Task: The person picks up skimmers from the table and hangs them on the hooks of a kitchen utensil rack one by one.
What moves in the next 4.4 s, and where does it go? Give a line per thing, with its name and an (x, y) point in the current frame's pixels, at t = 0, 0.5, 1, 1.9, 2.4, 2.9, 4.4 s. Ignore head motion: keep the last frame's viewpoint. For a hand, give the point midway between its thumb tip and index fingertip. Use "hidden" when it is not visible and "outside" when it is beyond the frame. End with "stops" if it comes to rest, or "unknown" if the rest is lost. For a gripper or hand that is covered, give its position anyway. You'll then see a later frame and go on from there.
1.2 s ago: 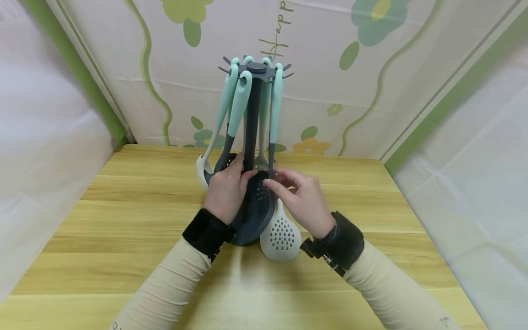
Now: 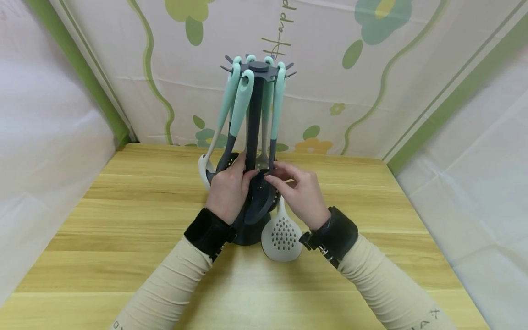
right hand: (267, 173) (268, 175) (279, 175) (288, 188) (287, 195) (286, 200) (279, 201)

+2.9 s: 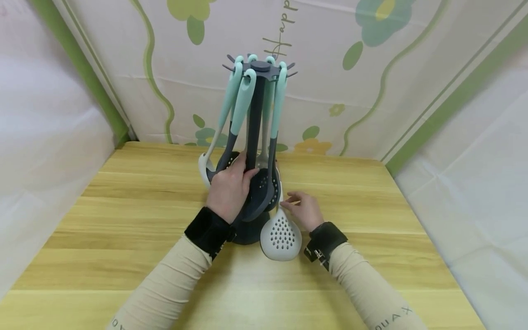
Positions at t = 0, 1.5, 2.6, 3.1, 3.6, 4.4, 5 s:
white skimmer with wooden handle: (280, 210) (279, 210) (282, 207) (287, 201) (296, 192) (301, 184) (310, 177)
right hand: (285, 200) (279, 200) (280, 204) (284, 199) (294, 190) (300, 188) (305, 192)

